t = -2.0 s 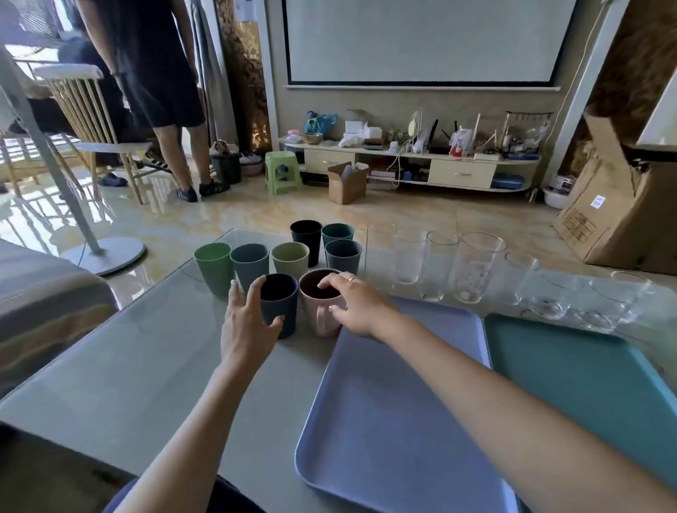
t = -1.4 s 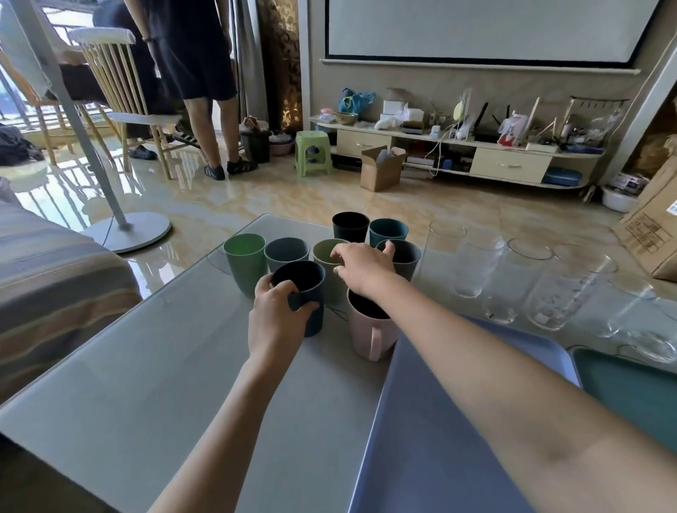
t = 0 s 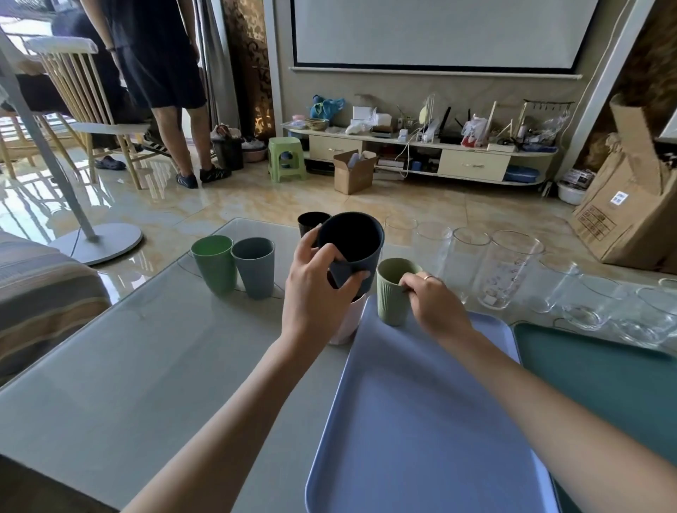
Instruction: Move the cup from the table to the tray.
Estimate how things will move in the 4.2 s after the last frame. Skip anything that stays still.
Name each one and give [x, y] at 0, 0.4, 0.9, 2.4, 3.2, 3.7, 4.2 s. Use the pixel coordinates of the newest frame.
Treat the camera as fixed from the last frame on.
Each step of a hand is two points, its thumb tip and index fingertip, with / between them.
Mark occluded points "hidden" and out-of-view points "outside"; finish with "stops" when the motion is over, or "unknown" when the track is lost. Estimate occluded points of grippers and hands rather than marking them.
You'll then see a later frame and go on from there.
dark blue cup: [352, 252] [397, 287] [398, 324] [390, 316] stops
pale olive cup: [395, 291] [397, 285] [400, 277] stops
dark gray cup: [359, 252] [359, 252] [359, 252] [351, 255] [342, 248] [356, 226] [389, 352]
blue-gray cup: [254, 267] [254, 267] [254, 267] [256, 264] [261, 265] [278, 271] [313, 333]
left hand: [361, 274]/[339, 267] [397, 309]/[378, 294] [386, 346]/[387, 318] [248, 283]/[244, 258] [229, 270]/[239, 266] [247, 278]/[250, 271] [269, 342]/[272, 336]
right hand: [415, 289]/[402, 286] [398, 321]/[409, 277] [385, 346]/[407, 308] [368, 252]/[362, 240] [359, 247]/[346, 248] [387, 234]/[368, 219] [422, 352]/[404, 349]

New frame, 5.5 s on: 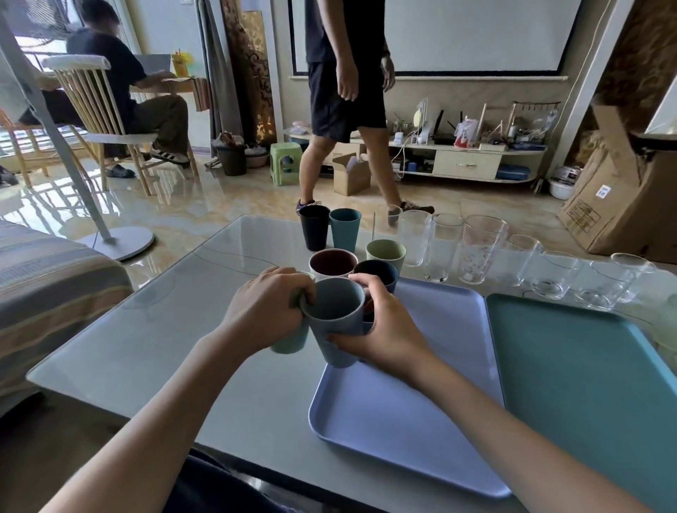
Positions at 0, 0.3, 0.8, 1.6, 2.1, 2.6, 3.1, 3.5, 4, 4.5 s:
blue-gray cup: [336, 319] [352, 351] [351, 370] stops
green cup: [290, 336] [301, 318] [302, 318] [345, 247] [436, 244] [424, 268] [430, 270] [426, 275] stops
left hand: [294, 302]/[315, 297] [309, 297]/[314, 285] [310, 298]/[313, 291] [341, 248]/[340, 240] [354, 274]/[339, 271] [338, 300]/[341, 309] [351, 289]/[345, 299] [340, 280]/[364, 269] [342, 278]/[361, 264] [294, 225]/[306, 215]
right hand: [324, 338]/[342, 276] [349, 371]/[361, 308] [347, 394]/[360, 331] [344, 294]/[363, 238] [415, 269]/[447, 247] [409, 296]/[436, 274] [414, 295]/[438, 272] [430, 307]/[447, 271] [388, 289]/[385, 278] [356, 222]/[347, 208]

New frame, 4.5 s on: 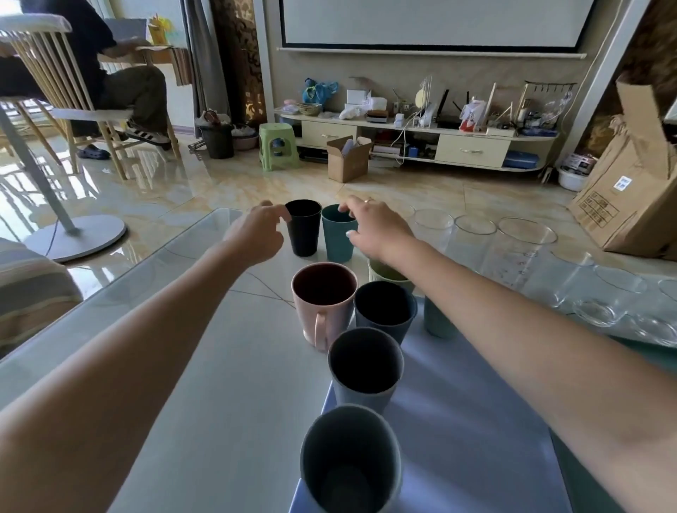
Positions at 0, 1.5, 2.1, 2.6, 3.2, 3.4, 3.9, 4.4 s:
black cup: [304, 226] [417, 267] [413, 291] [436, 299] [516, 339] [526, 377] [512, 469] [499, 459]
teal cup: [337, 233] [502, 283] [451, 353] [451, 350] [458, 328] stops
left hand: [273, 230]/[289, 216] [412, 257]/[396, 268] [411, 271]/[396, 276] [427, 280]/[405, 286] [471, 324]/[479, 311] [417, 306]/[442, 271] [347, 328]/[342, 330] [343, 333]/[344, 340]
right hand: [355, 227]/[344, 208] [518, 281]/[492, 278] [466, 351]/[458, 354] [464, 350]/[459, 351] [450, 352]/[469, 301] [469, 382]/[498, 332] [451, 472]/[472, 411] [438, 454]/[462, 400]

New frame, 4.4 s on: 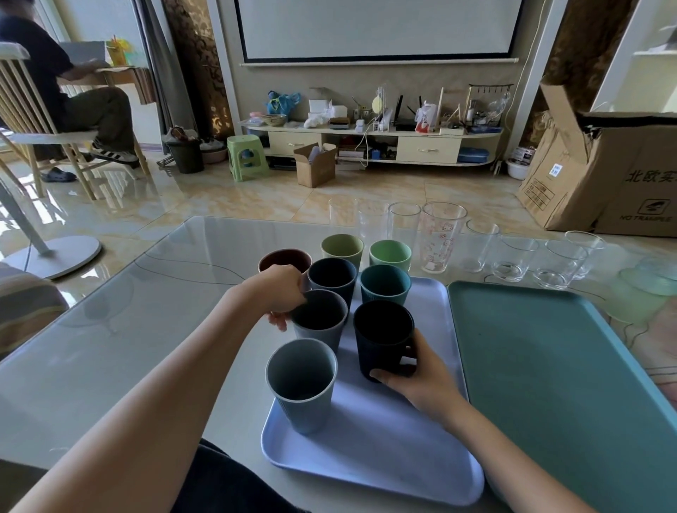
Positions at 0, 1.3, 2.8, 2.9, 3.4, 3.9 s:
pink mug: [285, 264] [289, 280] [431, 382] [417, 406] [386, 407] [385, 406]
left hand: [298, 296]/[300, 302] [281, 276]/[288, 287] [354, 288]/[349, 283] [319, 315]/[313, 292] [300, 349]/[294, 327] [306, 339]/[305, 327]
right hand: [374, 374]/[387, 332] [399, 376]/[396, 336] [505, 418]/[473, 438] [484, 441]/[458, 462] [430, 435]/[420, 477] [429, 437]/[412, 471]

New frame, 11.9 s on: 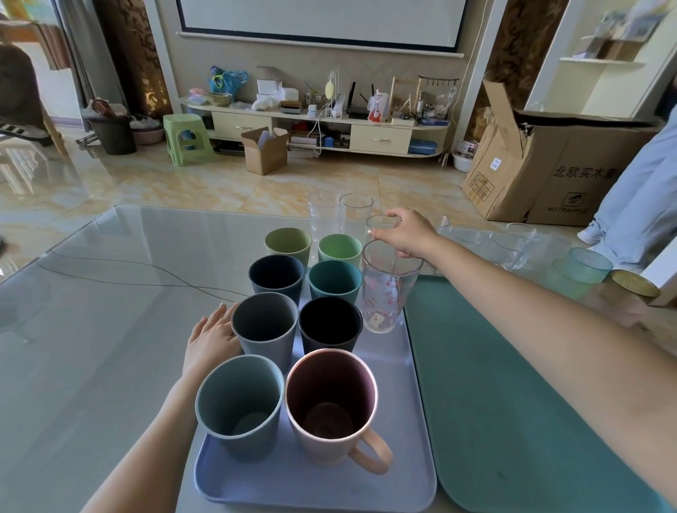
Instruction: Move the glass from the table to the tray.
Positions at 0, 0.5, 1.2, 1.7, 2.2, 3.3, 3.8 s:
clear glass: [355, 216] [355, 216] [355, 216] [355, 216] [352, 212] [572, 204] [483, 323]
faint clear glass: [323, 215] [323, 215] [323, 215] [323, 215] [325, 211] [452, 268] [438, 387]
right hand: [370, 228]/[386, 208] [365, 279]/[391, 227] [364, 214]/[389, 177] [333, 228]/[353, 184] [336, 223]/[349, 193] [481, 212]/[505, 82] [442, 317]/[467, 245]

